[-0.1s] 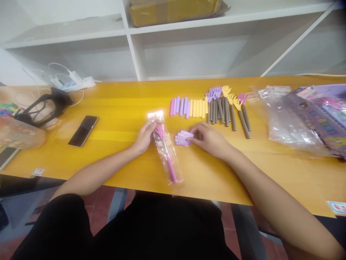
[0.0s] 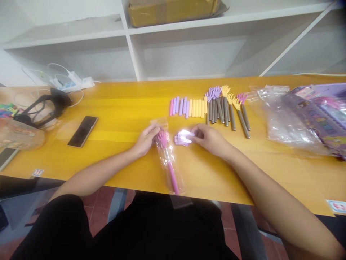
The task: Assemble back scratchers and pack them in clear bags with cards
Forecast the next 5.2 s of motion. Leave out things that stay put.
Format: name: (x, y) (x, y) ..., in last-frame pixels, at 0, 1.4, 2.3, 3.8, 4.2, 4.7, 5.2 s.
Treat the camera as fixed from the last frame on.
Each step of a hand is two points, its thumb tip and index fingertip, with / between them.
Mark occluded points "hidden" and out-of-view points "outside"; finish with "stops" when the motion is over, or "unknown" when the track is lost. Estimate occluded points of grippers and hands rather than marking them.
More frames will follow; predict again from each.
pink back scratcher in clear bag: (169, 160) (166, 187) (176, 189) (170, 188) stops
small purple card: (186, 135) (181, 138) (182, 136) (173, 141) (172, 145) (172, 150) (172, 150)
left hand: (161, 127)/(163, 130) (169, 142)/(172, 155) (182, 158)/(183, 156) (171, 135)/(173, 139) (171, 135)/(172, 139) (171, 136)/(173, 140) (171, 135)/(175, 144)
right hand: (187, 136)/(193, 137) (182, 151)/(182, 152) (185, 138)/(186, 140) (183, 143)/(177, 139) (182, 146)/(173, 143) (182, 144)/(176, 137) (183, 145)/(179, 143)

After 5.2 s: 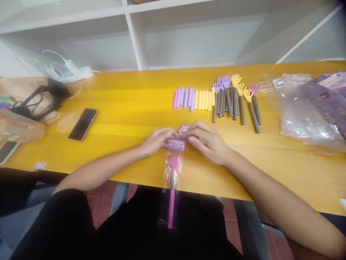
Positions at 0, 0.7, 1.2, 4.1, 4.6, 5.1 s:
pink back scratcher in clear bag: (173, 185) (174, 187) (173, 186) outside outside outside
pink-claw telescopic metal back scratcher: (256, 105) (256, 105) (256, 105) (256, 105) (256, 105) (276, 99)
left hand: (174, 129)/(178, 138) (180, 151)/(184, 139) (176, 155)/(187, 138) (182, 158)/(187, 153) (180, 152)/(184, 151) (177, 96)/(170, 99)
right hand: (188, 140)/(183, 137) (178, 151)/(190, 151) (186, 149)/(193, 152) outside (259, 99)/(268, 103) (257, 102)/(266, 107)

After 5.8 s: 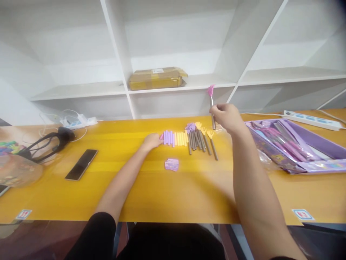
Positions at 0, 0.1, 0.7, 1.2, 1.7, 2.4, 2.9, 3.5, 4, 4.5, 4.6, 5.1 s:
pink-claw telescopic metal back scratcher: (212, 108) (212, 101) (227, 83) (272, 72) (257, 90) (185, 102) (189, 116) (189, 121) (188, 125) (181, 126) (179, 125) (171, 121)
pink handle sleeve: (161, 137) (161, 136) (154, 117) (161, 116) (156, 123) (130, 116) (140, 120) (148, 124) (154, 127) (153, 126) (152, 125) (149, 123)
left hand: (163, 140)/(158, 145) (162, 139)/(157, 144) (156, 115)/(153, 120) (161, 119)/(172, 113) (156, 127)/(168, 117) (137, 117)/(141, 112) (142, 116)/(147, 116) (141, 119)/(150, 121) (149, 123)/(158, 123) (146, 122)/(156, 125) (147, 121)/(155, 124) (158, 124)/(155, 125)
right hand: (211, 110)/(214, 115) (210, 105)/(211, 109) (210, 90)/(207, 97) (233, 85)/(217, 95) (227, 97)/(207, 104) (255, 82)/(237, 83) (236, 86)/(216, 108) (228, 92)/(214, 113) (212, 101)/(203, 122) (198, 106)/(191, 124) (195, 106)/(190, 124) (182, 121)/(184, 122)

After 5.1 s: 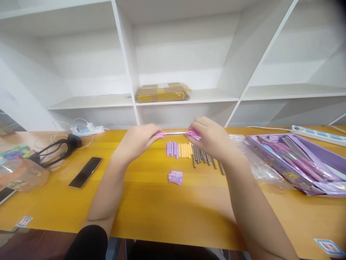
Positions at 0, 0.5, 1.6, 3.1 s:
pink handle sleeve: (156, 134) (149, 134) (151, 136) (149, 129)
left hand: (163, 136)/(161, 136) (148, 133)/(150, 137) (155, 136)/(156, 138) (148, 126)/(148, 133)
right hand: (187, 133)/(189, 134) (197, 134)/(194, 136) (197, 125)/(193, 133) (205, 125)/(203, 128)

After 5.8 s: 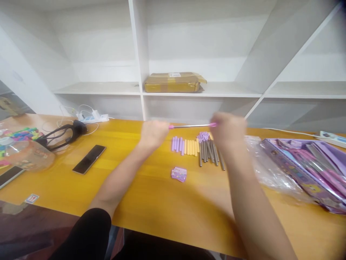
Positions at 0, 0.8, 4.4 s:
pink-claw telescopic metal back scratcher: (189, 126) (182, 130) (222, 118)
pink handle sleeve: (162, 127) (162, 130) (137, 118)
left hand: (165, 124)/(162, 131) (166, 128)/(164, 133) (144, 116)/(142, 122)
right hand: (217, 124)/(214, 125) (201, 128)/(198, 132) (293, 116)/(290, 111)

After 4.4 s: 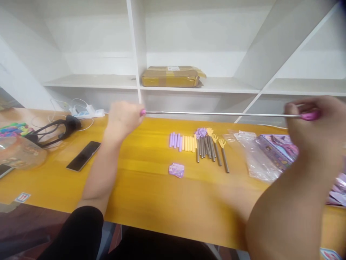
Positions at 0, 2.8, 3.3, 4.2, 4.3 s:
pink-claw telescopic metal back scratcher: (222, 113) (183, 125) (194, 113) (228, 107) (227, 112)
pink handle sleeve: (134, 113) (167, 133) (179, 132) (208, 127) (226, 136)
clear plastic bag: (250, 153) (313, 117) (175, 102) (170, 120) (166, 117)
left hand: (141, 111)/(139, 118) (178, 137)/(180, 142) (193, 140)/(187, 138) (174, 110)/(182, 112) (166, 103)/(175, 103)
right hand: (290, 112)/(288, 107) (293, 121)/(289, 120) (178, 131)/(170, 130) (226, 97)/(213, 104) (227, 97)/(214, 104)

